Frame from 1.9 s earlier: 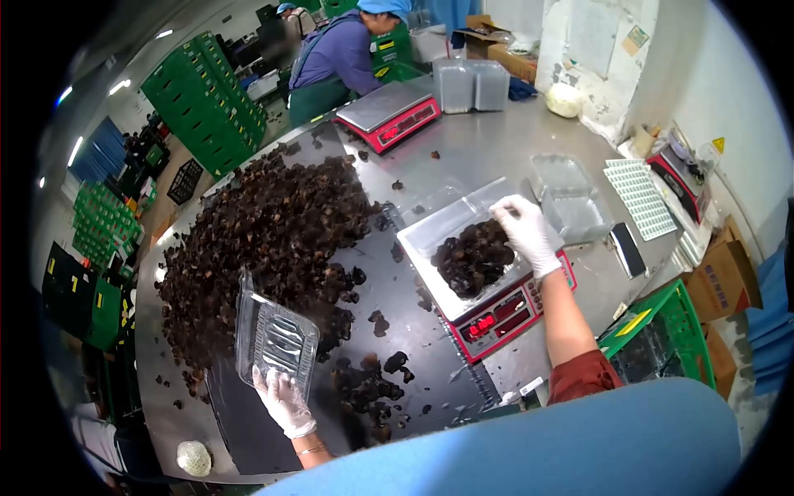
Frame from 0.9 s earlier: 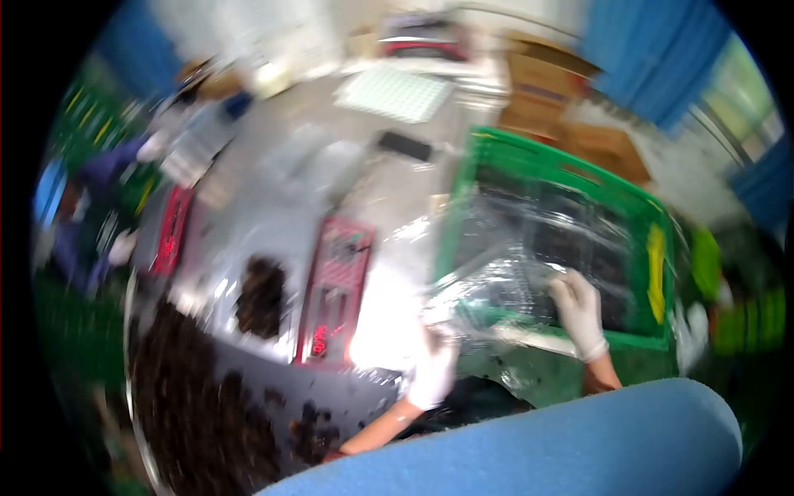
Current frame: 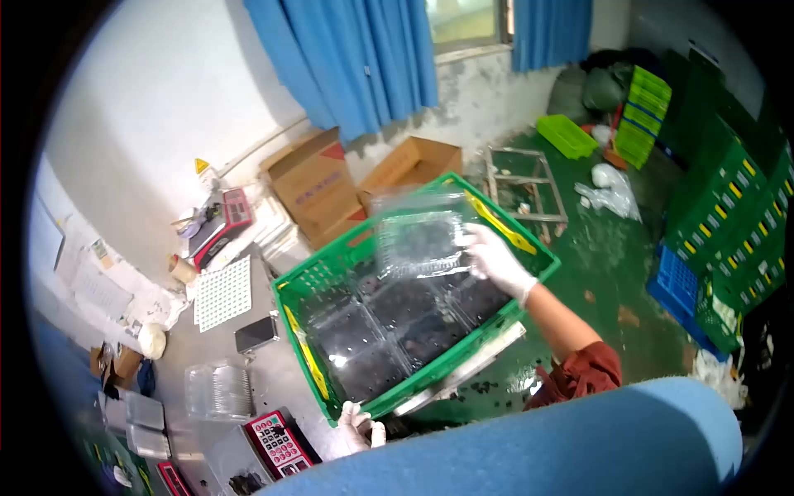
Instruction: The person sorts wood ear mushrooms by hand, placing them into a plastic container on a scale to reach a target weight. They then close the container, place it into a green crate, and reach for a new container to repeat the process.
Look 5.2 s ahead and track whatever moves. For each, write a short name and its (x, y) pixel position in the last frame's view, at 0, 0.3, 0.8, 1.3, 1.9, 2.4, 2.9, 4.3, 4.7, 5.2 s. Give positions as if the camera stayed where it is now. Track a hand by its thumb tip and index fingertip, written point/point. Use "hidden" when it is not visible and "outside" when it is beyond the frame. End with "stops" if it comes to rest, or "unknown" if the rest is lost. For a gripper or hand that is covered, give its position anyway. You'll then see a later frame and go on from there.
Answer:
clear plastic container of mushrooms: (242, 479) (242, 479) (242, 479) (242, 479) outside outside outside outside outside outside
left hand: (377, 424)/(343, 404) (385, 411)/(357, 396) (387, 412)/(357, 391) (370, 436)/(345, 419) outside outside outside outside outside outside
right hand: (464, 252)/(460, 233) (462, 228)/(459, 214) (348, 156)/(357, 152) (236, 399)/(226, 397) (208, 489)/(210, 483) (246, 479)/(250, 477) (334, 495)/(318, 492) (298, 495)/(269, 480) (281, 493)/(247, 485) outside/(247, 494)

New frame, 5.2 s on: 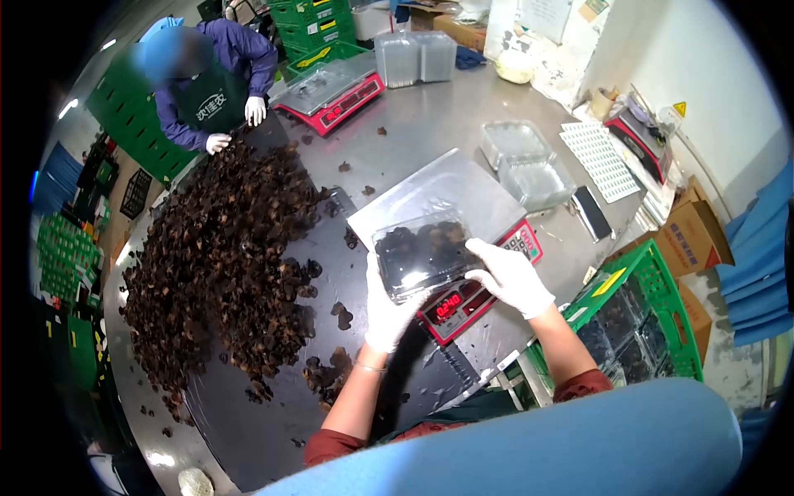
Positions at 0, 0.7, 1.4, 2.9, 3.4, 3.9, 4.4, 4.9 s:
clear plastic container of mushrooms: (424, 254) (429, 247) (440, 233) (479, 232) stops
clear plastic clamshell container: (525, 164) (525, 164) (524, 162) (437, 177) (455, 218) (437, 254) (429, 254) (428, 257)
left hand: (428, 293)/(379, 249) (415, 286)/(370, 250) (438, 268)/(428, 243) (377, 220)/(430, 219) (394, 243)/(402, 225) (367, 248)/(385, 235) (372, 248)/(366, 224) (367, 240)/(376, 224)
right hand: (471, 275)/(472, 240) (501, 212)/(503, 197) (537, 203)/(535, 199) (483, 280)/(467, 266) (537, 202)/(534, 180) (512, 253)/(497, 231) (505, 268)/(493, 253) (499, 269)/(492, 250)

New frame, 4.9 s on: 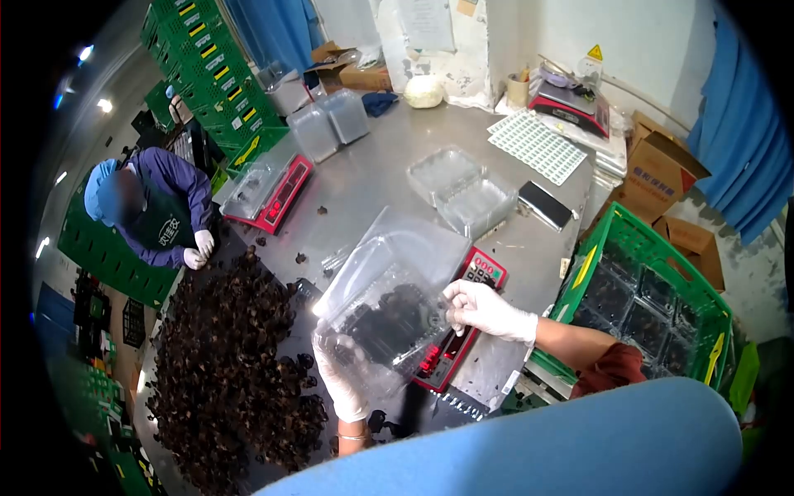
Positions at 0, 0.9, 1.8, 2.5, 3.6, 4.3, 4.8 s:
clear plastic container of mushrooms: (387, 319) (387, 319) (387, 319) (387, 319) (408, 316) (400, 317) (388, 317)
clear plastic clamshell container: (382, 329) (369, 325) (400, 344) (387, 319) (608, 228) hidden hidden
left hand: (314, 342)/(324, 319) (320, 342)/(312, 319) (348, 380)/(356, 361) (352, 369)/(360, 342) (378, 335)/(390, 324) (411, 358)/(411, 348) (373, 368)/(372, 358)
right hand: (451, 316)/(440, 300) (452, 304)/(432, 300) (467, 283)/(445, 302) (454, 307)/(451, 299) (647, 269)/(645, 264) (559, 223)/(553, 215) (485, 217)/(485, 211)

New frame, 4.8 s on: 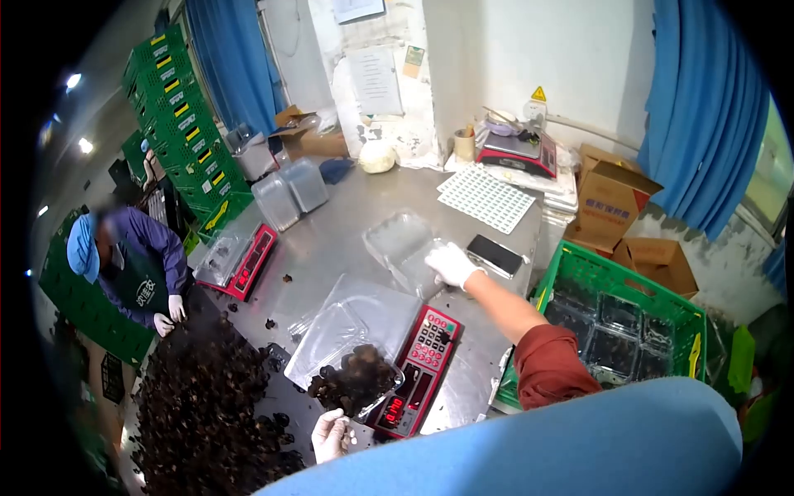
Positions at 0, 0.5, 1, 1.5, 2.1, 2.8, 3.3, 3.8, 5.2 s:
clear plastic clamshell container: (411, 252) (347, 319) (376, 367) (395, 364) (366, 367) (370, 375) (344, 351) (340, 368) (290, 490)
clear plastic clamshell container: hidden (408, 255) (408, 255) (408, 255) (408, 255) (408, 255) (408, 255) (411, 253) outside
left hand: (342, 421)/(340, 413) (361, 402)/(351, 373) (364, 407)/(362, 395) (377, 417)/(377, 404) (339, 406)/(337, 387) (336, 412)/(340, 389) (335, 410)/(341, 393) (316, 409)/(323, 395) outside
right hand: (435, 275)/(434, 270) (412, 376)/(399, 373) (429, 344)/(420, 336) (393, 300)/(383, 298) (418, 353)/(409, 337) (433, 345)/(424, 348) (432, 320)/(425, 313) (436, 279)/(436, 274) outside

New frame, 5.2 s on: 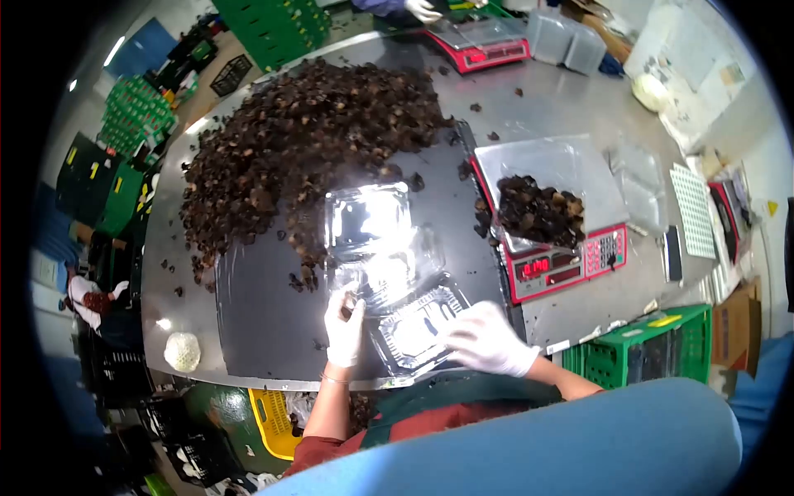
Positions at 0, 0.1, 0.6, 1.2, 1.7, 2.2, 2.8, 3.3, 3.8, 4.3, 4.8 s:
clear plastic clamshell container: (370, 248) (394, 249) (394, 249) (394, 249) (394, 249) (394, 249) (394, 249) (394, 249) (394, 249) (394, 249) hidden
clear plastic clamshell container: (416, 316) (428, 321) (456, 340) (464, 330) (465, 336) (462, 336) (469, 330) (473, 327) (430, 296) (395, 244) (409, 249)
left hand: (363, 305)/(359, 287) (375, 318)/(379, 303) (403, 358)/(426, 346) (415, 353)/(411, 332) (423, 368)/(422, 372) (426, 365)/(424, 370) (427, 366)/(431, 368) (425, 365)/(425, 369) (382, 320)/(383, 323) (383, 286)/(385, 289) (377, 280)/(378, 283)
right hand: (455, 352)/(447, 337) (482, 333)/(487, 304) (502, 341)/(494, 332) (510, 345)/(508, 327) (509, 354)/(507, 334) (501, 356)/(507, 336) (515, 356)/(511, 333) (511, 364)/(513, 330) (469, 300)/(474, 265) (645, 194)/(645, 186) (643, 225)/(644, 222)

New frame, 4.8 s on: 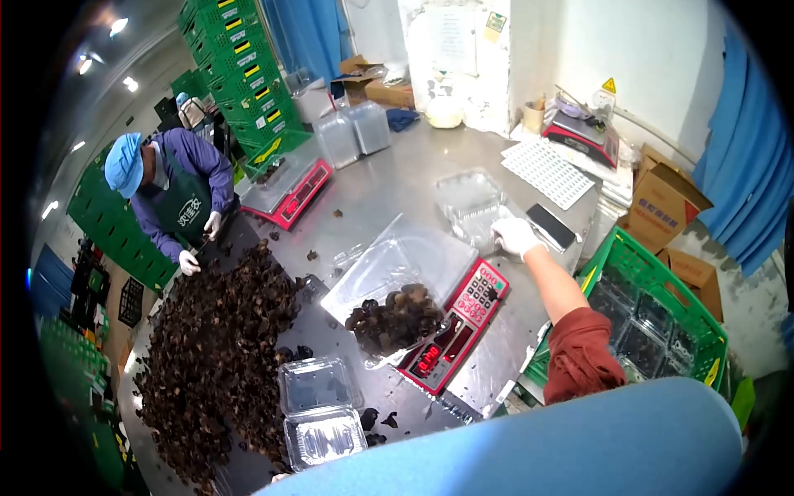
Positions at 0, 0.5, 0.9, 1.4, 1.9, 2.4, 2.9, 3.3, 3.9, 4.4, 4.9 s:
clear plastic clamshell container: (476, 210) (497, 222) (337, 304) (283, 421) (299, 413) (313, 416) (338, 428) (349, 432) (344, 436) (335, 445) (315, 425)
left hand: (323, 445)/(327, 446) (313, 452)/(317, 452) (290, 454)/(293, 437) (297, 464)/(266, 439) (307, 464)/(278, 435) (311, 454)/(293, 428) (301, 467)/(283, 444) (308, 471)/(286, 444) (307, 474)/(287, 450) (303, 473)/(285, 456) (285, 446)/(276, 429)
right hand: (498, 240)/(498, 236) (525, 222)/(522, 220) (420, 365)/(407, 367) (380, 412)/(358, 400) (393, 411)/(381, 398) (397, 412)/(389, 404) (400, 411)/(395, 407) (402, 410)/(396, 408) (402, 418)/(396, 413) (404, 430)/(402, 424) (421, 410)/(410, 407)

